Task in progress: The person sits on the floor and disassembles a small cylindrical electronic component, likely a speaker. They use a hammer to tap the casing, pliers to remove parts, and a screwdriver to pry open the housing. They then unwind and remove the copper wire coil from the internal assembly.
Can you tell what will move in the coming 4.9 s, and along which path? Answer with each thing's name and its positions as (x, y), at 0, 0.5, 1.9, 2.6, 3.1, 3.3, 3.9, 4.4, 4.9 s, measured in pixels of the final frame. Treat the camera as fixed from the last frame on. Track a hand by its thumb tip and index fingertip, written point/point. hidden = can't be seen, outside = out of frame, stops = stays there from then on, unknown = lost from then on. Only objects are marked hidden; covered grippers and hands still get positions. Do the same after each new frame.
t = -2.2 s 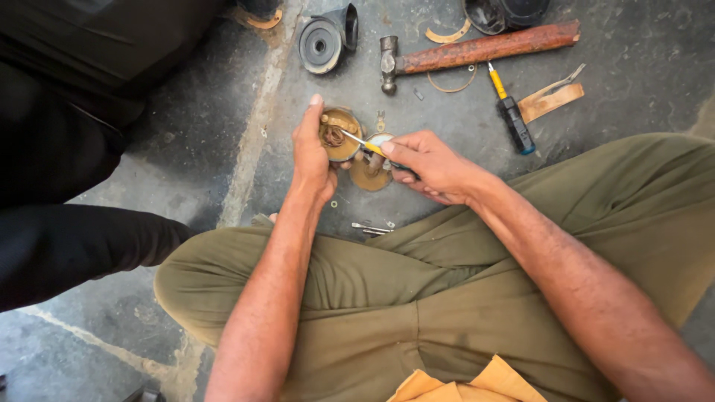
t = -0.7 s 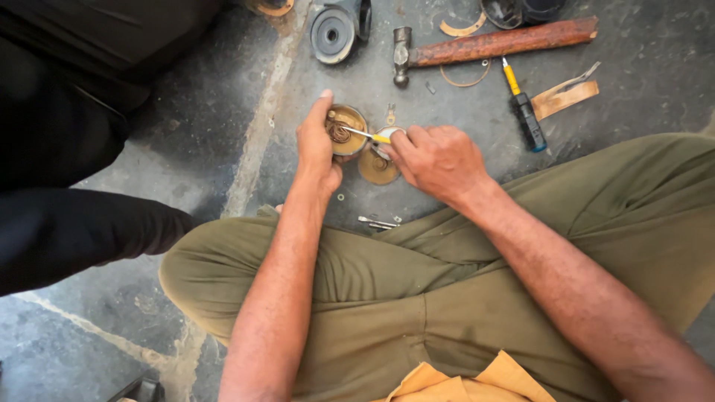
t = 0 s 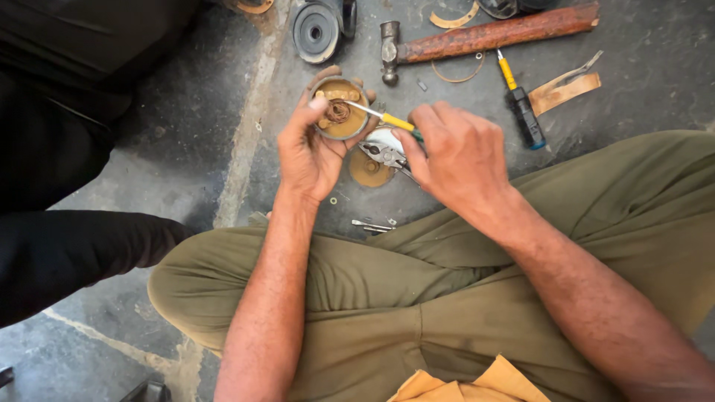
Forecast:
round metal coil housing: (338, 108) (352, 110) (356, 127) (315, 109) (321, 113) (320, 116) (310, 117) (302, 119) (324, 117)
green and yellow screwdriver: (398, 123) (429, 102) (383, 149) (426, 111) (434, 153) stops
copper wire: (337, 111) (350, 114) (352, 133) (315, 115) (322, 124) (330, 131) (333, 143) (331, 143) (333, 133)
left hand: (316, 102)/(335, 71) (333, 126)/(348, 70) (321, 92)/(348, 86) (273, 84)/(307, 78) (279, 82)/(319, 80) (279, 83)/(316, 80) (269, 86)/(304, 84) (262, 87)/(294, 85) (295, 85)/(320, 88)
right hand: (395, 136)/(420, 131) (411, 107)/(419, 98) (370, 155)/(377, 149) (435, 119)/(432, 102) (351, 191)/(361, 151) (361, 168)/(368, 155) (377, 177)/(390, 182) (388, 182)/(401, 185) (356, 181)/(383, 147)

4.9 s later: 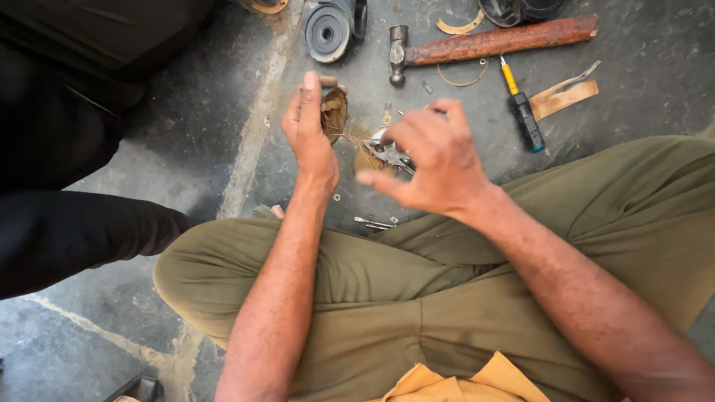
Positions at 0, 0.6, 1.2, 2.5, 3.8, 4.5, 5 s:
round metal coil housing: (333, 115) (318, 118) (342, 120) (340, 118) (323, 110) (356, 116) (327, 110)
copper wire: (341, 131) (338, 138) (350, 136) (382, 197) (389, 220) (414, 238) (426, 228)
left hand: (307, 82)/(330, 87) (285, 84)/(307, 88) (321, 89)/(332, 93) (314, 82)/(339, 84) (299, 81)/(319, 77) (345, 89)/(360, 84) (306, 84)/(321, 75)
right hand: (363, 176)/(391, 144) (375, 181)/(391, 179) (362, 170)/(382, 176) (367, 171)/(371, 181) (381, 188)/(388, 200) (378, 134)/(377, 158) (366, 163)/(375, 180)

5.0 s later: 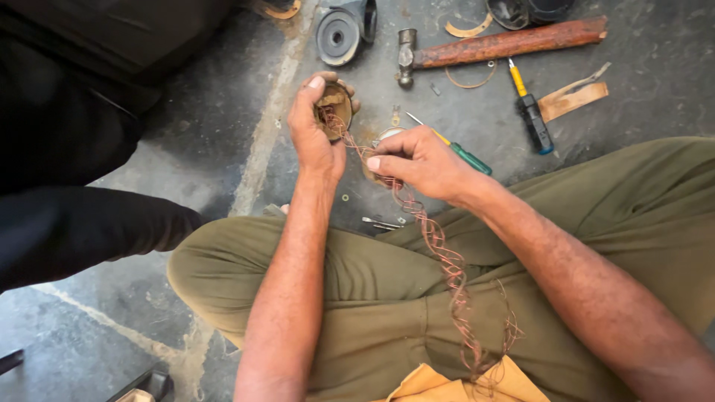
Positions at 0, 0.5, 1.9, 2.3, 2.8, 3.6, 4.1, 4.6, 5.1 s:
round metal coil housing: (334, 111) (317, 111) (308, 103) (342, 100) (385, 112) (335, 98) (373, 103) (388, 105) (394, 105)
copper wire: (430, 229) (468, 235) (401, 230) (454, 167) (478, 227) (457, 190) (480, 126) (502, 126) (505, 117)
left hand: (314, 84)/(330, 76) (293, 83)/(309, 76) (275, 69)/(301, 73) (321, 65)/(340, 69) (377, 76)/(389, 77) (307, 63)/(329, 68) (345, 68)/(371, 73) (356, 75)/(387, 81) (364, 76)/(395, 83)
right hand: (372, 163)/(381, 180) (381, 179)/(389, 185) (383, 189)/(377, 185) (443, 108)/(438, 67) (403, 136)/(397, 99) (441, 108)/(453, 91) (390, 138)/(392, 118) (390, 122)/(394, 113) (391, 129)/(394, 119)

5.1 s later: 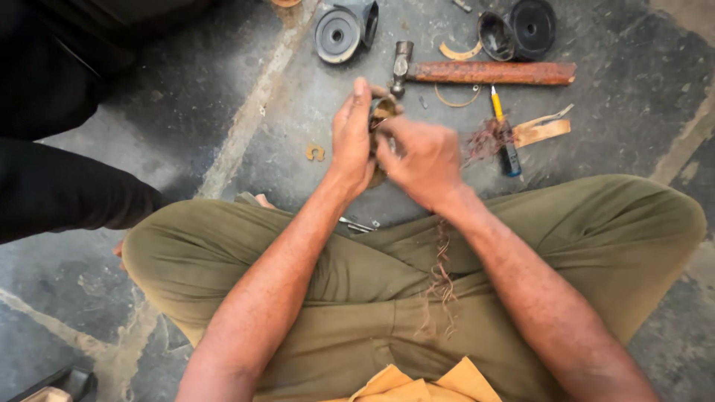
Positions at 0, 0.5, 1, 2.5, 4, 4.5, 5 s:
round metal coil housing: (381, 118) (368, 119) (367, 119) (349, 92) (342, 89) (355, 91) (358, 94)
copper wire: (480, 143) (479, 139) (465, 142) (481, 145) (491, 140) (483, 144) (474, 148)
left hand: (358, 87)/(384, 99) (337, 84)/(365, 93) (335, 82)/(364, 89) (345, 100)/(339, 62) (337, 92)/(333, 60) (350, 94)/(349, 63) (350, 95)/(351, 65)
right hand: (378, 140)/(382, 131) (385, 134)/(390, 123) (376, 144)/(379, 119) (392, 141)/(397, 122) (411, 140)/(409, 123) (389, 135)/(396, 114) (399, 159)/(396, 149)

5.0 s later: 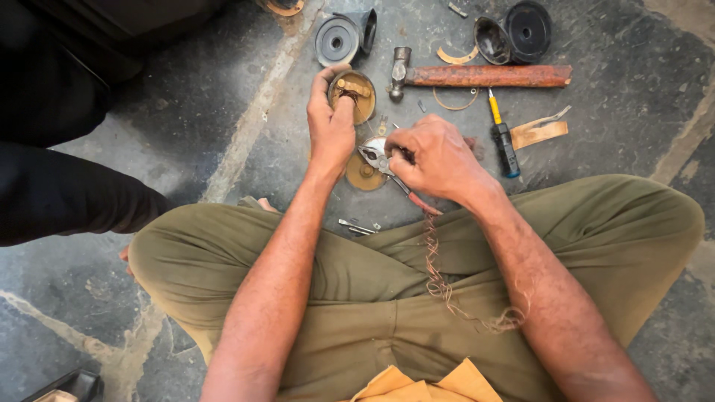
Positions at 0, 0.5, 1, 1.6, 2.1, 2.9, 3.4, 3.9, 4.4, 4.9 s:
round metal coil housing: (353, 97) (366, 103) (364, 99) (359, 96) (364, 98) (360, 101) (305, 81) (237, 98) (281, 104) (260, 97)
copper wire: (469, 147) (478, 154) (477, 157) (482, 151) (481, 155) (476, 156) (427, 242) (557, 94) (582, 114) (582, 114)
left hand: (345, 98)/(345, 68) (360, 113)/(364, 74) (357, 110)/(358, 69) (351, 104)/(353, 65) (355, 102)/(358, 67) (356, 99)/(355, 72) (307, 80)/(289, 59) (238, 98)/(212, 86) (279, 93)/(267, 78) (340, 97)/(319, 60)
right hand: (395, 160)/(392, 150) (386, 146)/(388, 113) (395, 142)/(390, 125) (393, 141)/(403, 121) (393, 133)/(387, 119) (395, 147)/(388, 140) (425, 147)/(422, 140) (616, 71)/(603, 60) (442, 225)/(411, 176) (444, 196)/(448, 179)

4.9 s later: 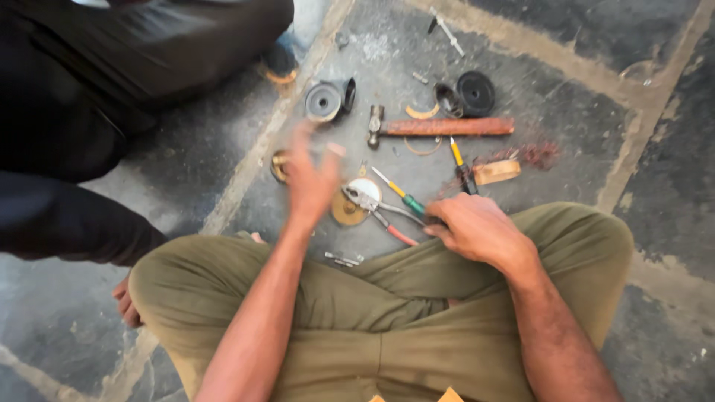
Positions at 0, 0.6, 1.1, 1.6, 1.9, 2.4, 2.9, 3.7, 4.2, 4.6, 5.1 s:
copper wire: (534, 156) (468, 159) (474, 166) (415, 182) (398, 169) (403, 172) (427, 186) (417, 207) (404, 211) (361, 187) (421, 166)
left hand: (337, 152)/(320, 123) (380, 152)/(381, 156) (416, 173)/(418, 171) (424, 191)/(419, 186) (409, 176)/(398, 154) (418, 181)/(404, 154) (439, 202)/(434, 182) (422, 187)/(393, 143) (404, 165)/(402, 149) (348, 136)/(354, 129) (380, 141)/(402, 153)
right hand: (429, 234)/(431, 220) (396, 173)/(396, 164) (444, 123)/(431, 137) (440, 127)/(432, 139) (404, 160)/(414, 154) (415, 157)/(423, 168) (479, 116)/(459, 141) (418, 154)/(421, 154) (439, 144)/(410, 121) (370, 224)/(376, 152) (405, 167)/(406, 164)

